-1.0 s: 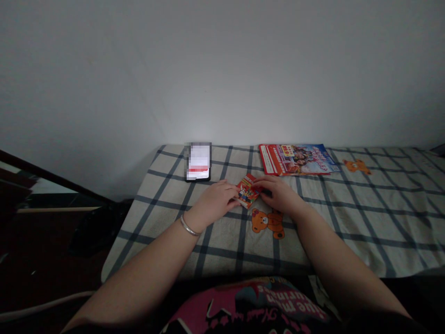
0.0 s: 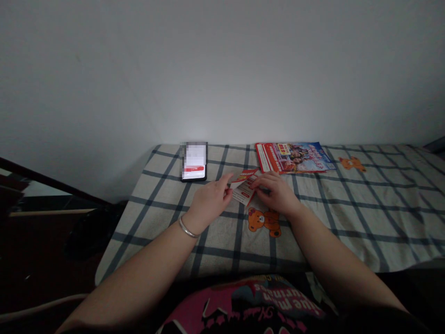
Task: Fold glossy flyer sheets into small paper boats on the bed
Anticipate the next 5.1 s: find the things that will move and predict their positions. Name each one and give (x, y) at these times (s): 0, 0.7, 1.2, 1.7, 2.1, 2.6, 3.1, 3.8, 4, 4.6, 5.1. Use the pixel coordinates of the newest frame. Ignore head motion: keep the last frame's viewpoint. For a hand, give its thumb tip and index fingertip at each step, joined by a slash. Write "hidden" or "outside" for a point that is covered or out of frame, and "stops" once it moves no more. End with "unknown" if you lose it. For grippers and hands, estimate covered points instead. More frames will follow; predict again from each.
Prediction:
red and white folded flyer sheet: (244, 186) (242, 185) (237, 181) (237, 179) (235, 180) (238, 180) stops
left hand: (229, 190)/(232, 175) (229, 188)/(231, 166) (225, 185)/(221, 159) (225, 185)/(234, 176) (236, 197)/(237, 182) (234, 197)/(235, 192) (231, 195)/(233, 194) (231, 206)/(236, 197) (234, 209)/(238, 195) (226, 206)/(236, 200) (231, 208)/(238, 199)
right hand: (257, 190)/(251, 191) (250, 205)/(242, 194) (249, 208)/(241, 190) (248, 204)/(242, 192) (250, 205)/(240, 193) (249, 198)/(245, 198) (250, 193)/(246, 195) (251, 192)/(253, 194) (253, 197)/(254, 199) (251, 199)/(251, 202) (251, 185)/(253, 189)

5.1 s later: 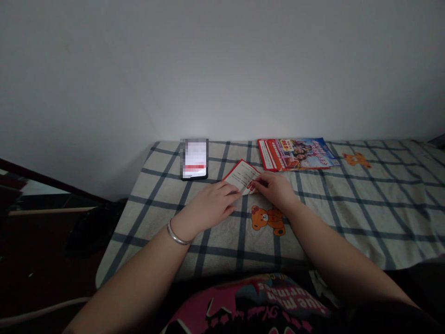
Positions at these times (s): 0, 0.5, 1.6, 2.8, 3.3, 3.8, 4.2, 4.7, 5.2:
left hand: (233, 207)/(241, 197) (234, 204)/(243, 195) (238, 205)/(245, 193) (234, 202)/(238, 185) (232, 199)/(235, 186) (236, 201)/(242, 185) (239, 203)/(242, 185) (238, 204)/(242, 184) (235, 197)/(237, 187)
right hand: (253, 183)/(255, 186) (253, 181)/(257, 185) (253, 179)/(257, 183) (252, 185)/(248, 181) (253, 185)/(247, 180) (253, 184)/(247, 181) (252, 184)/(248, 180) stops

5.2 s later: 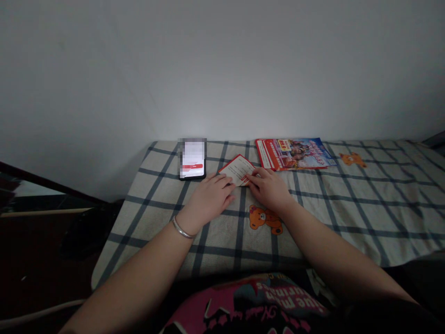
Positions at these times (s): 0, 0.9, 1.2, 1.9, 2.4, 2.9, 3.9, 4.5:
left hand: (233, 196)/(235, 186) (234, 197)/(242, 185) (230, 196)/(240, 186) (226, 195)/(235, 187) (230, 193)/(235, 187) (230, 190)/(236, 186) (240, 191)/(237, 193) (237, 190)/(234, 195)
right hand: (250, 182)/(246, 177) (252, 191)/(243, 188) (253, 190)/(245, 188) (266, 189)/(258, 188) (270, 185)/(263, 186) (253, 187)/(248, 186) (246, 190)/(244, 192) (254, 189)/(252, 191)

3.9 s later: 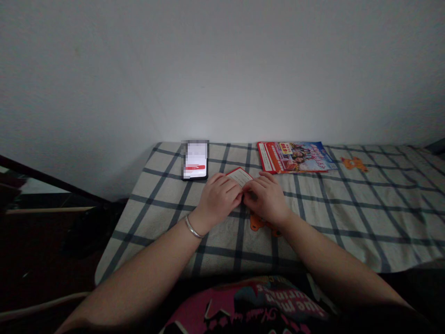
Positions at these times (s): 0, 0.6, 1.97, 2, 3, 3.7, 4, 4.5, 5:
red and white folded flyer sheet: (239, 181) (237, 182) (236, 179) (235, 179) (244, 177) (240, 180) (241, 179) (250, 175) (242, 180)
left hand: (241, 192)/(238, 195) (238, 192)/(235, 197) (234, 189)/(234, 189) (234, 189)/(235, 189) (223, 184)/(224, 187) (235, 190)/(235, 192) (230, 187)/(231, 189) (219, 181)/(223, 181) (234, 187)/(235, 187)
right hand: (247, 192)/(245, 194) (255, 191)/(253, 193) (254, 188)/(252, 189) (253, 188)/(251, 189) (262, 184)/(259, 186) (253, 188)/(251, 191) (258, 185)/(257, 187) (270, 177)/(269, 179) (256, 187)/(253, 180)

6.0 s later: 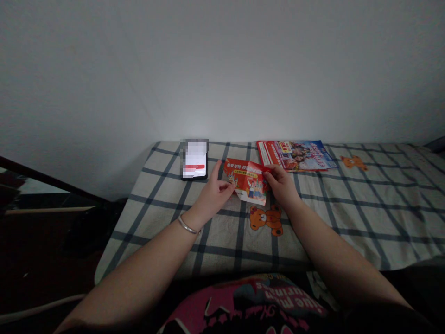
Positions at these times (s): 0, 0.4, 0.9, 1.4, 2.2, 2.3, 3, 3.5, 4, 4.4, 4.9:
left hand: (234, 184)/(221, 161) (236, 191)/(242, 188) (241, 200)/(244, 185) (239, 200)/(241, 180) (237, 199)/(241, 182) (237, 199)/(241, 181) (238, 198)/(238, 176) (237, 197)/(240, 176) (240, 195)/(239, 176) (238, 197)/(240, 180) (237, 195)/(239, 182)
right hand: (263, 173)/(262, 171) (259, 178)/(256, 173) (267, 183)/(254, 179) (260, 198)/(249, 198) (253, 189)/(247, 189) (252, 189)/(246, 190) (251, 188)/(251, 186) (252, 188)/(251, 185) (250, 188)/(248, 187) stops

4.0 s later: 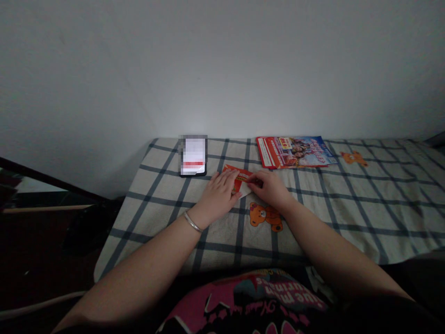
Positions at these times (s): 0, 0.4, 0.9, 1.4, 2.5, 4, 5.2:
left hand: (239, 192)/(238, 173) (238, 194)/(239, 176) (236, 192)/(239, 179) (239, 194)/(240, 180) stops
right hand: (250, 184)/(248, 184) (248, 184)/(246, 184) (248, 183)/(245, 184) (248, 183)/(248, 184) (251, 189)/(250, 189) (260, 192)/(254, 193) (263, 184)/(258, 180)

